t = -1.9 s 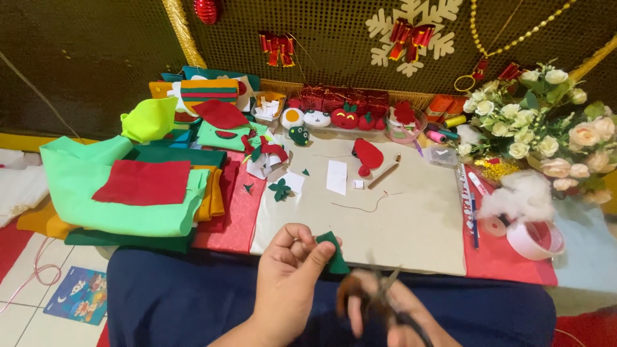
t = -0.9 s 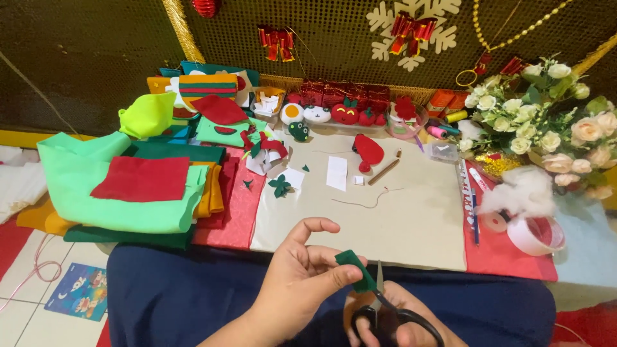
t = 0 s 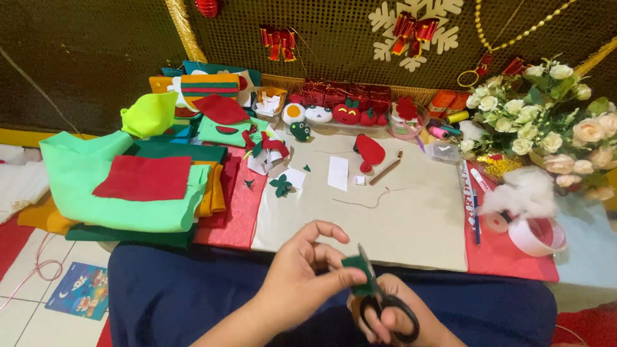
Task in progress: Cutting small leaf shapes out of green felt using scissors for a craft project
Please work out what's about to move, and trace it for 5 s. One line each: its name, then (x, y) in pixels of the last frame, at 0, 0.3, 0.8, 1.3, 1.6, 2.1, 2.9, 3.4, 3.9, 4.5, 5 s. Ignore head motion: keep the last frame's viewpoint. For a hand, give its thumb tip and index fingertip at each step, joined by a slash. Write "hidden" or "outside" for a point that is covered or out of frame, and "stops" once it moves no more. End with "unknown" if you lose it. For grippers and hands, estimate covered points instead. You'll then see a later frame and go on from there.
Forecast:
black-handled scissors: (376, 293) (395, 240) (428, 237) (441, 258) (452, 259) (425, 264) (429, 259) (439, 272) (446, 269) (457, 313) (369, 307)
green felt leaf piece: (359, 274) (342, 243) (371, 233) (374, 249) (376, 260) (371, 258) (369, 257) (369, 263) (372, 265) (373, 277) (363, 260)
left hand: (362, 276)/(345, 243) (353, 248)/(338, 225) (326, 209)/(326, 203) (375, 266)/(370, 248) (372, 263)/(362, 271) (368, 259)/(364, 258) (363, 258)/(359, 258) (369, 273)/(363, 271) (368, 276)/(363, 276) (367, 289)/(363, 286) (358, 271)/(354, 277)
right hand: (384, 320)/(383, 341) (357, 252)/(380, 234) (383, 240)/(412, 227) (385, 260)/(417, 238) (398, 265)/(428, 235) (375, 267)/(412, 247) (379, 264)/(413, 244) (382, 270)/(423, 250) (387, 270)/(424, 248) (416, 346)/(392, 284) (333, 334)/(337, 320)

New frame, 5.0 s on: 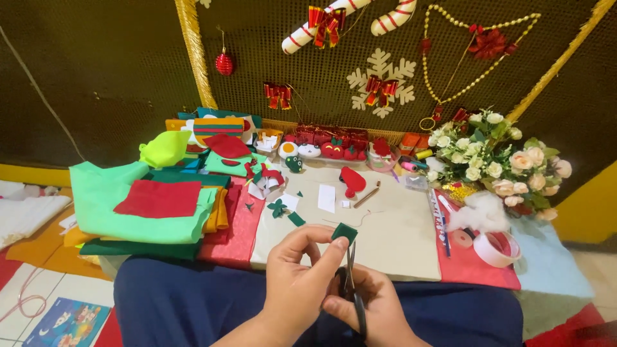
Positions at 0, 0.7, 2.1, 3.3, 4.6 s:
green felt leaf piece: (344, 234) (343, 237) (340, 240) (344, 240) (345, 248)
right hand: (324, 300)/(327, 294) (328, 297)/(329, 289) (330, 294)/(335, 293) (333, 292)/(360, 295) (344, 300)/(366, 301)

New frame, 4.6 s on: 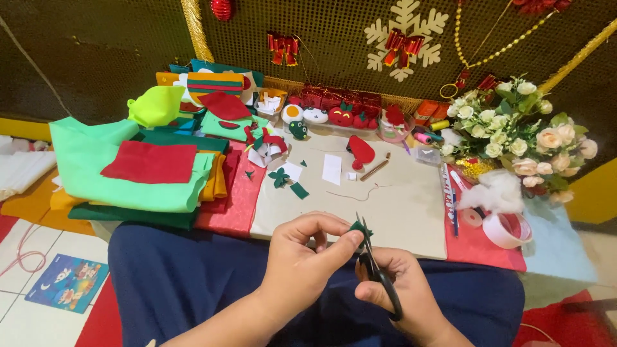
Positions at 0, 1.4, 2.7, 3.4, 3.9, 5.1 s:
black-handled scissors: (374, 266) (354, 227) (353, 200) (368, 202) (371, 206) (340, 231)
green felt leaf piece: (360, 231) (342, 200) (347, 197) (342, 204) (343, 204) (328, 194)
left hand: (357, 236)/(350, 235) (341, 202)/(333, 202) (345, 205)/(340, 199) (343, 206)/(336, 204) (340, 200)/(338, 199) (326, 199)/(322, 196)
right hand: (357, 289)/(378, 287) (338, 237)/(355, 245) (344, 190)/(351, 188) (346, 208)/(348, 206) (349, 212)/(353, 210) (322, 239)/(336, 241)

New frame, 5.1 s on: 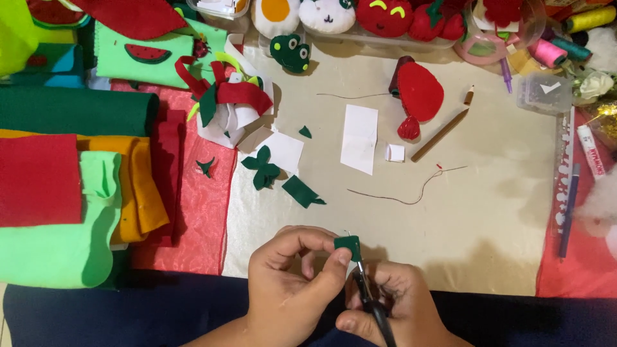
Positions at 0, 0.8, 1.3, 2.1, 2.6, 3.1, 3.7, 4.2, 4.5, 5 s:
black-handled scissors: (367, 294) (369, 295) (369, 292) (372, 292) (376, 292) (379, 296) (386, 293) (388, 296) (390, 294) (390, 288)
green felt leaf piece: (348, 247) (347, 249) (347, 248) (348, 254) (350, 260) (343, 263) (350, 266) (353, 273) stops
left hand: (344, 254)/(336, 254) (345, 257)/(334, 258) (345, 256)/(334, 257) (347, 259)/(336, 257) (354, 263)/(337, 270) (347, 260)/(327, 269) (354, 268)/(335, 273) (354, 276)/(339, 280) (354, 280)/(341, 279) (350, 277)/(334, 279)
right hand: (335, 318)/(358, 311) (344, 325)/(354, 304) (346, 319)/(362, 311) (352, 323)/(375, 313) (361, 331)/(374, 311) (348, 328)/(389, 306) (365, 329)/(398, 304) (365, 331)/(411, 302) (363, 336)/(414, 303) (368, 329)/(420, 298)

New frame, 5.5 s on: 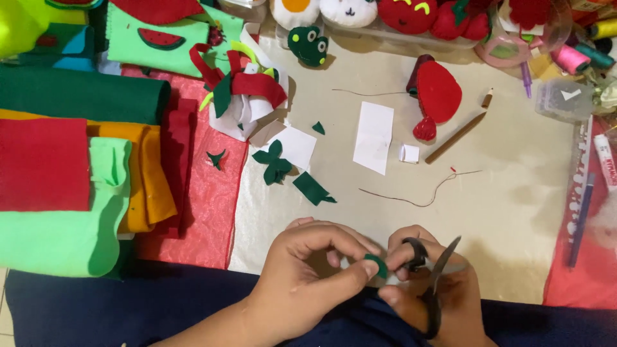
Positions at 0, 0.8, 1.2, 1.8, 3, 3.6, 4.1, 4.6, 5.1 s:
black-handled scissors: (429, 280) (389, 319) (443, 284) (441, 297) (405, 284) (477, 272) (434, 254) (468, 225) (469, 210)
green felt leaf piece: (377, 266) (385, 266) (382, 268) (385, 280) (367, 271) (385, 271) (386, 245) (382, 234) (380, 226)
left hand: (377, 266)/(361, 274) (383, 269)/(380, 270) (379, 273)/(373, 270) (386, 282)/(382, 277) (373, 274)/(365, 268) (385, 276)/(374, 270) (384, 250)/(380, 217) (377, 239)/(373, 235) (378, 235)/(369, 222)
right hand: (378, 290)/(391, 275) (393, 267)/(399, 293) (390, 281)/(390, 271) (391, 290)/(402, 289) (371, 294)/(419, 288) (422, 295)/(419, 255) (399, 248)/(405, 254) (468, 246)/(481, 212) (387, 234)/(386, 214)

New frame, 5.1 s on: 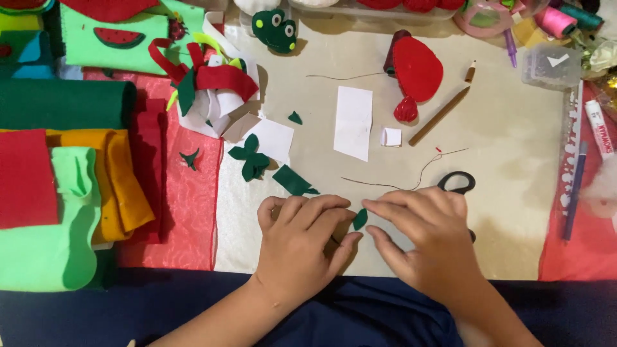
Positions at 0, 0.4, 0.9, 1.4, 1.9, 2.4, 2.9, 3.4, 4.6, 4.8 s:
green felt leaf piece: (361, 219) (361, 230) (363, 235) (385, 219) (377, 229) (410, 204) (456, 212) (394, 261) (390, 247) (389, 253)
green felt leaf piece: hidden hidden hidden (377, 245) hidden hidden hidden hidden (369, 235) (374, 233)
small red felt ball: (406, 109) (406, 109) (406, 109) (406, 109) (406, 109) (409, 102) (430, 213) (382, 304) (372, 275) (370, 278)
left hand: (358, 229)/(348, 216) (362, 235)/(357, 230) (357, 236)/(348, 207) (364, 255)/(372, 253) (355, 236)/(360, 245) (385, 128)/(427, 103) (423, 227)/(431, 198) (380, 307)/(386, 285) (374, 281)/(376, 255) (373, 282)/(375, 257)
right hand: (369, 226)/(366, 206) (371, 231)/(365, 229) (374, 235)/(370, 240) (398, 223)/(392, 228) (389, 226)/(384, 229) (426, 202)/(423, 205) (475, 212)/(469, 211) (413, 254)/(411, 259) (401, 244)/(398, 259) (400, 249)/(396, 267)

